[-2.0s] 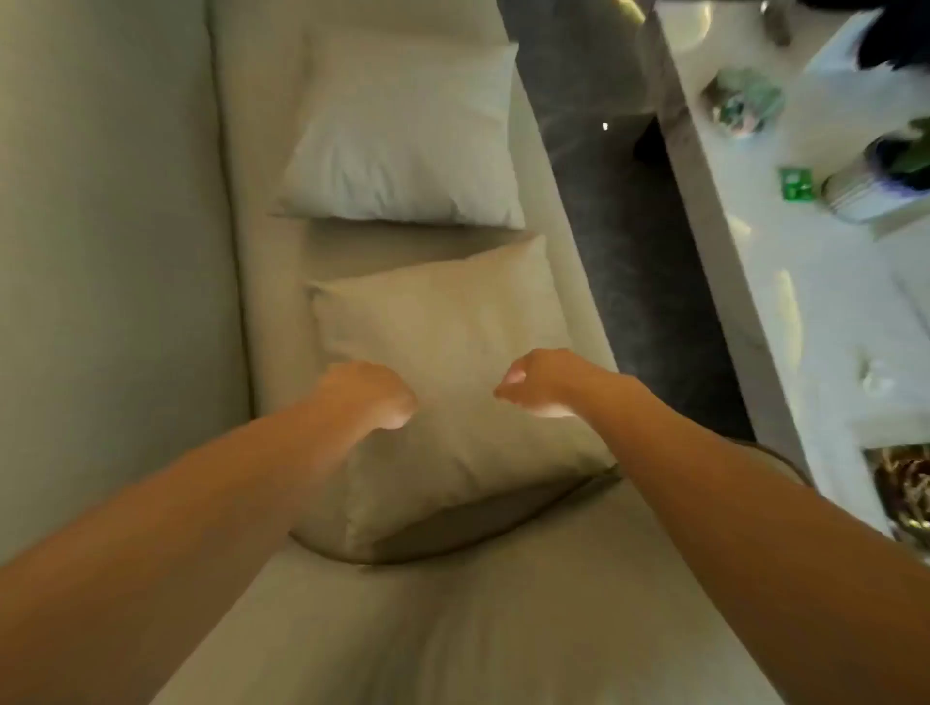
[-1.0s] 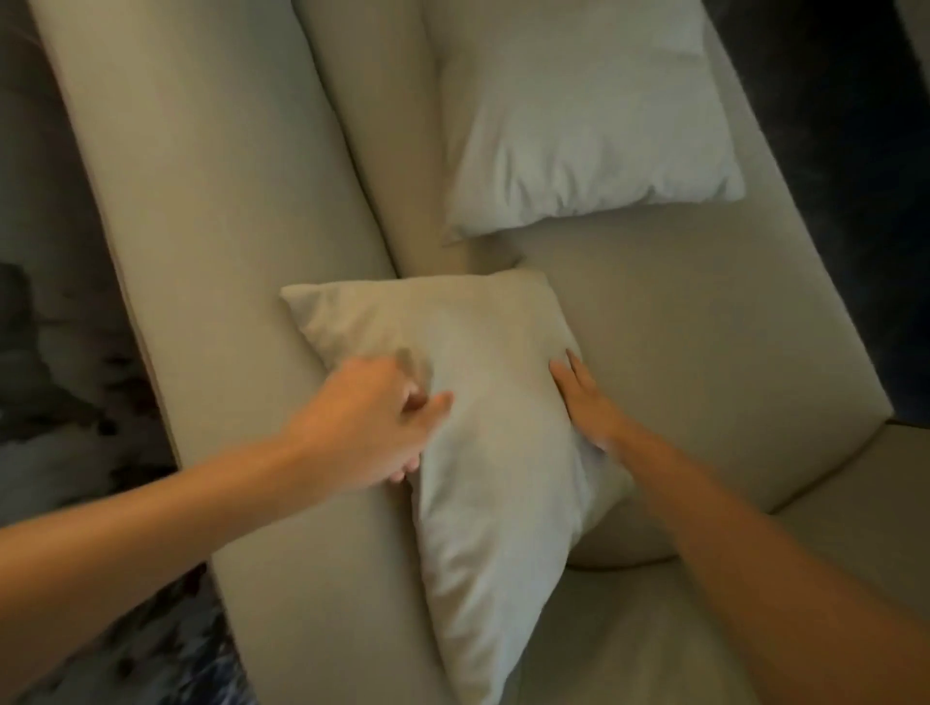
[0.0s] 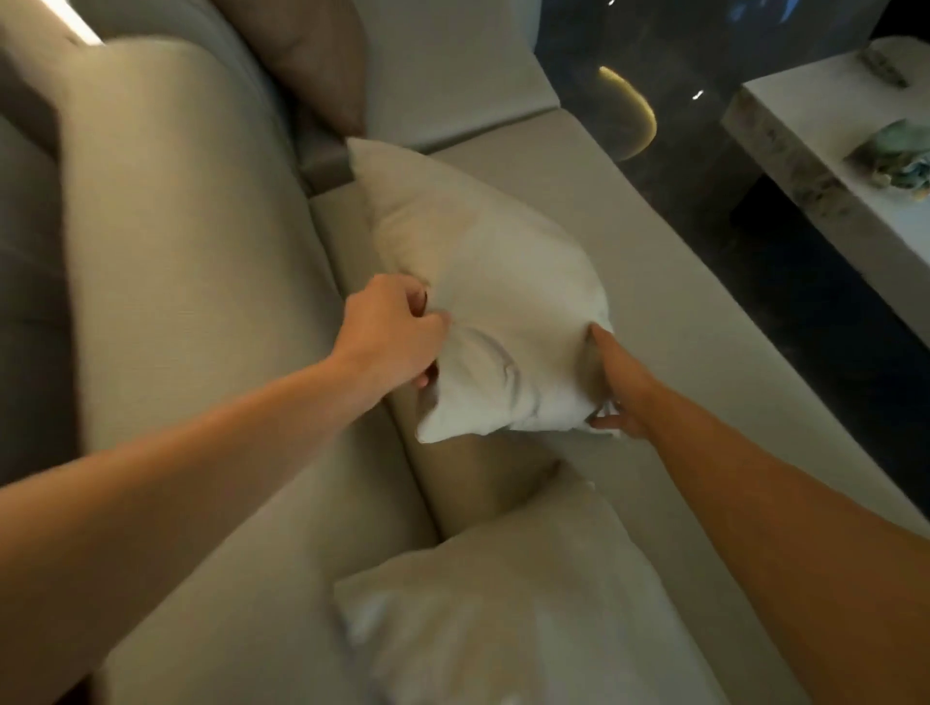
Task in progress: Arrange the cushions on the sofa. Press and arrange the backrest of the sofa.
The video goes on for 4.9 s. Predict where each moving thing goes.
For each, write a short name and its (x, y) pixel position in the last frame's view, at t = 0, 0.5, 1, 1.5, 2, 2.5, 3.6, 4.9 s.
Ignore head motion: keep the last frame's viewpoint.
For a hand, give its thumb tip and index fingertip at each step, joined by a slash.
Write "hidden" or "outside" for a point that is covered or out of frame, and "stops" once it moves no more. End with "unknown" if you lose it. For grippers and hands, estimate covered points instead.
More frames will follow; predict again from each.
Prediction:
off-white square cushion: (487, 298) (373, 306) (359, 328) stops
left hand: (437, 315)/(425, 334) (359, 376)/(341, 381) outside unknown
right hand: (584, 325)/(592, 357) (485, 445)/(478, 453) outside unknown

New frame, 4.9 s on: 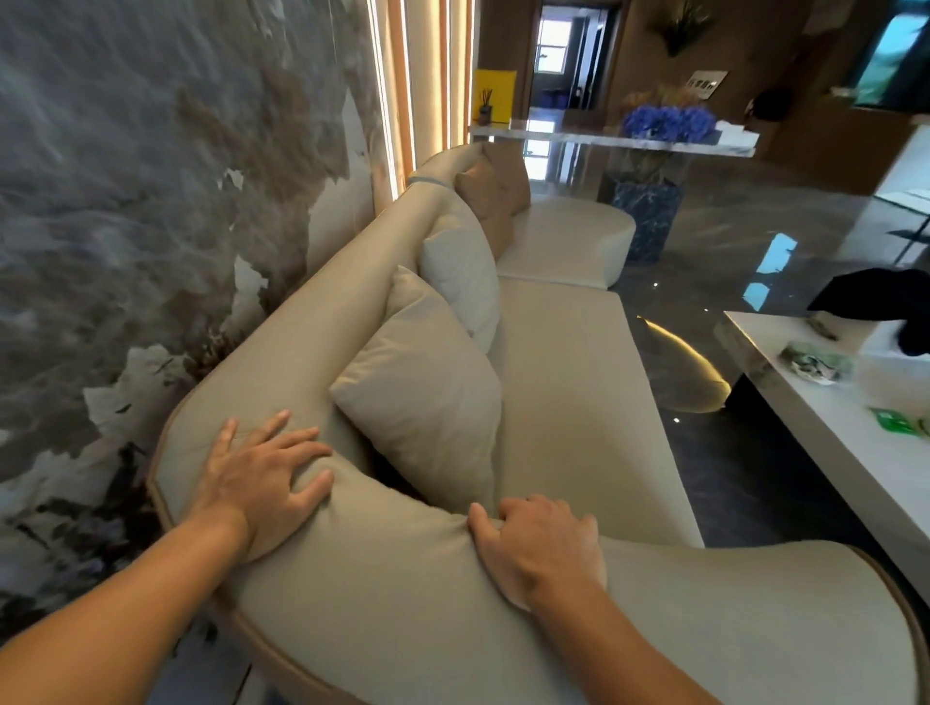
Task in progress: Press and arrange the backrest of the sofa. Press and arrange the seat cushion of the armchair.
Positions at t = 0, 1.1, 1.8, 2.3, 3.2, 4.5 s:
left hand: (332, 467)/(335, 446) (346, 502)/(345, 506) (349, 494)/(345, 470) unknown
right hand: (478, 501)/(500, 526) (611, 594)/(610, 577) (609, 597)/(626, 554) unknown

